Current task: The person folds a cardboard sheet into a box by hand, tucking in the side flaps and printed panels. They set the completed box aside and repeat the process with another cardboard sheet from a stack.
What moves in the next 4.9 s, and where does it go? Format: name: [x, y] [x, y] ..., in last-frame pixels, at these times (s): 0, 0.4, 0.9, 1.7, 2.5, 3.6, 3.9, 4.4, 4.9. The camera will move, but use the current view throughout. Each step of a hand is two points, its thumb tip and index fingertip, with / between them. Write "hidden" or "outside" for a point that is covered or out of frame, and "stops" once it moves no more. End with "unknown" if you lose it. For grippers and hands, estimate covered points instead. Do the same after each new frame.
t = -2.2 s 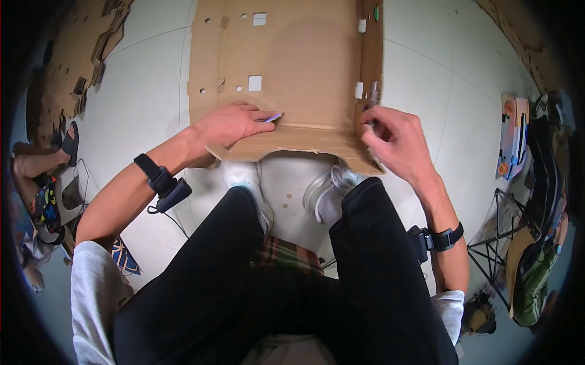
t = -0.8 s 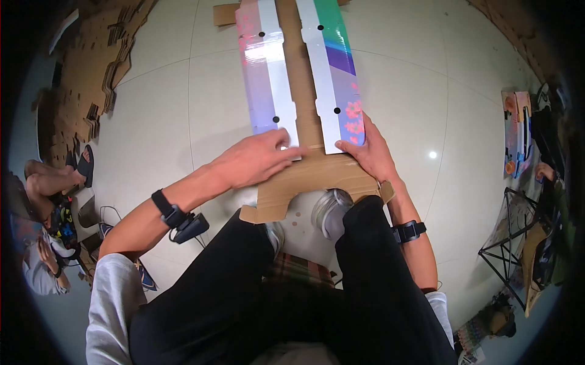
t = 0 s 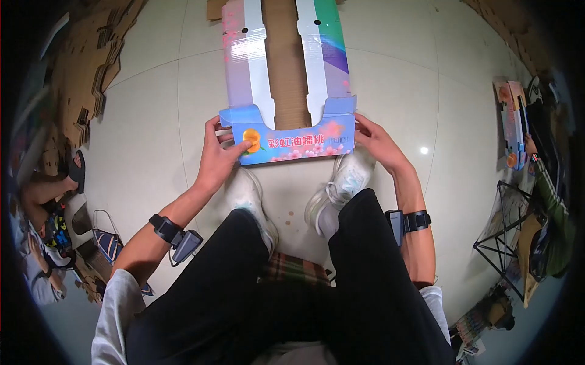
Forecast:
printed cardboard fruit box with pink and blue ends: [287, 78] [287, 71] [290, 74] [310, 110] [321, 108] [319, 107] [312, 100] [297, 115] [298, 123]
left hand: [248, 140]/[224, 117] [246, 137]/[233, 111] [241, 109]/[234, 118] [251, 116]/[235, 96] [257, 104]/[245, 75] [259, 82]/[254, 84] [261, 107]/[253, 98] [261, 148]/[246, 141] [282, 71]/[270, 55]
right hand: [351, 130]/[347, 115] [354, 109]/[355, 98] [351, 109]/[357, 106] [320, 184]/[322, 185] [322, 138]/[324, 133] [379, 123]/[397, 120] [365, 70]/[386, 51] [339, 78]/[346, 40] [326, 73]/[345, 60]

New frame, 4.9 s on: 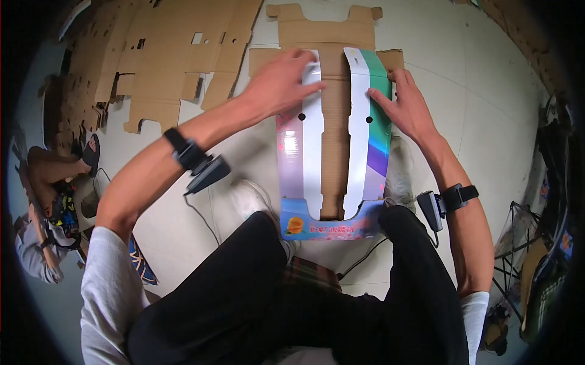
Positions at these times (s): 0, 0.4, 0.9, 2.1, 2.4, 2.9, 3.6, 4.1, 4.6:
printed cardboard fruit box with pink and blue ends: [335, 141] [344, 158] [345, 143] [368, 112] [376, 136] [362, 172] [364, 180] [351, 167] [349, 165]
left hand: [325, 85]/[310, 62] [324, 82]/[313, 57] [329, 79]/[314, 86] [316, 34]/[316, 37] [267, 39]/[281, 27] [288, 51]/[295, 49] [285, 94]/[282, 112] [284, 98]/[265, 88] [285, 130]/[269, 102]
right hand: [370, 91]/[390, 77] [357, 107]/[362, 67] [365, 93]/[371, 81] [435, 52]/[420, 42] [436, 53]/[424, 43] [404, 98]/[408, 77] [402, 109]/[401, 115] [391, 116]/[393, 110] [386, 124]/[406, 96]

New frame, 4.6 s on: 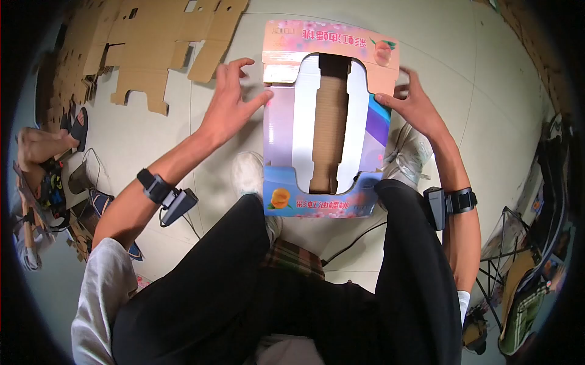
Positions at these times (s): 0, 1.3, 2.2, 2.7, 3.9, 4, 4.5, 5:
printed cardboard fruit box with pink and blue ends: [330, 119] [356, 133] [530, 143] stops
printed cardboard fruit box with yellow and blue ends: [160, 29] [160, 29] [167, 12] [319, 13] [311, 20] [309, 17] [337, 58] [363, 69]
left hand: [268, 92]/[255, 64] [276, 105]/[300, 100] [231, 42]/[226, 56] [410, 107]/[385, 156] [231, 64]/[236, 57] [220, 53]/[222, 43] [230, 141]/[273, 82] [247, 140]/[297, 116]
right hand: [377, 93]/[401, 69] [353, 116]/[361, 104] [456, 134]/[467, 124] [419, 129]/[449, 105] [375, 91]/[382, 104] [385, 82]/[379, 97] [397, 163]/[408, 182] [388, 165]/[405, 180]

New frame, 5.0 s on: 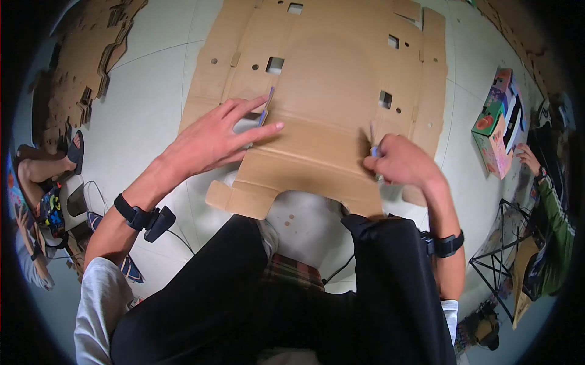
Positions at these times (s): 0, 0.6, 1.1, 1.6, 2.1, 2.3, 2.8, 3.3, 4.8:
printed cardboard fruit box with yellow and blue ends: [329, 78] [335, 55] [336, 41] [303, 49] [306, 51] [301, 49] [307, 55] [307, 57] [294, 47]
left hand: [239, 152]/[280, 125] [256, 121]/[273, 106] [257, 120]/[272, 107] [239, 122]/[254, 105] [196, 110]/[205, 97] [208, 81]/[202, 60] [263, 134]/[295, 126] [264, 152]/[272, 136] [254, 66]/[251, 58]
right hand: [367, 163]/[385, 175] [426, 169]/[430, 143] [423, 115]/[423, 117] [338, 109]/[331, 99] [359, 101]/[374, 90] [358, 101]/[371, 88] [356, 113]/[367, 90] [362, 108]/[371, 73] [356, 82]/[357, 69]

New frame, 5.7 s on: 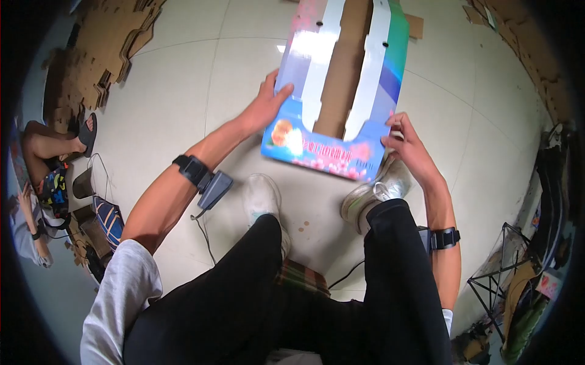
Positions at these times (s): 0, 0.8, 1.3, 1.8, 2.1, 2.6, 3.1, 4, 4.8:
printed cardboard fruit box with yellow and blue ends: [343, 78] [342, 116] [368, 165] [374, 136] [353, 146] [363, 148] [372, 160] [364, 167] [348, 166]
left hand: [292, 85]/[280, 72] [333, 74]/[327, 56] [340, 90]/[330, 83] [291, 49]/[302, 57] [326, 51]/[326, 55] [317, 40]/[319, 27] [305, 77]/[316, 70] [303, 88]/[300, 67] [301, 118]/[295, 118]
right hand: [383, 137]/[386, 125] [390, 133]/[388, 130] [372, 106]/[385, 94] [394, 89]/[394, 99] [448, 57]/[440, 53] [429, 65]/[425, 55] [413, 115]/[413, 104] [404, 133]/[405, 138] [397, 132]/[404, 140]

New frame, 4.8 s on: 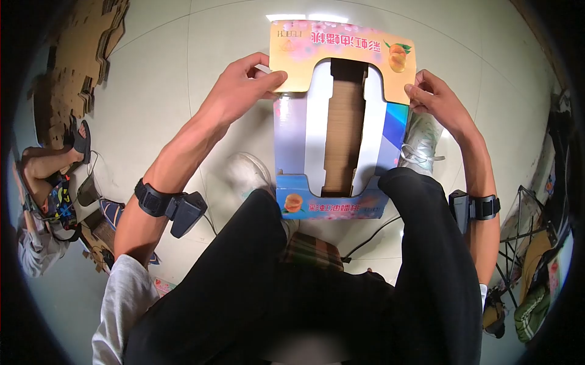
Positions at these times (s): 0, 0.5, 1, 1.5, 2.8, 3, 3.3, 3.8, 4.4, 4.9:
printed cardboard fruit box with yellow and blue ends: [344, 121] [342, 122] [340, 120] [362, 99] [547, 153] stops
left hand: [286, 74]/[280, 77] [285, 85]/[264, 66] [321, 139]/[319, 130] [290, 132]/[315, 113] [271, 194]/[271, 185] [270, 194]/[269, 183] [260, 193]/[259, 181] [256, 190]/[254, 180] [155, 105]/[162, 94] unknown
right hand: [406, 83]/[414, 92] [403, 83]/[414, 95] [368, 120]/[357, 101] [398, 98]/[389, 82] [366, 152]/[382, 171] [370, 142]/[379, 162] [372, 134]/[382, 152] [438, 178]/[434, 177] outside/[388, 0] [375, 11]/[375, 8]

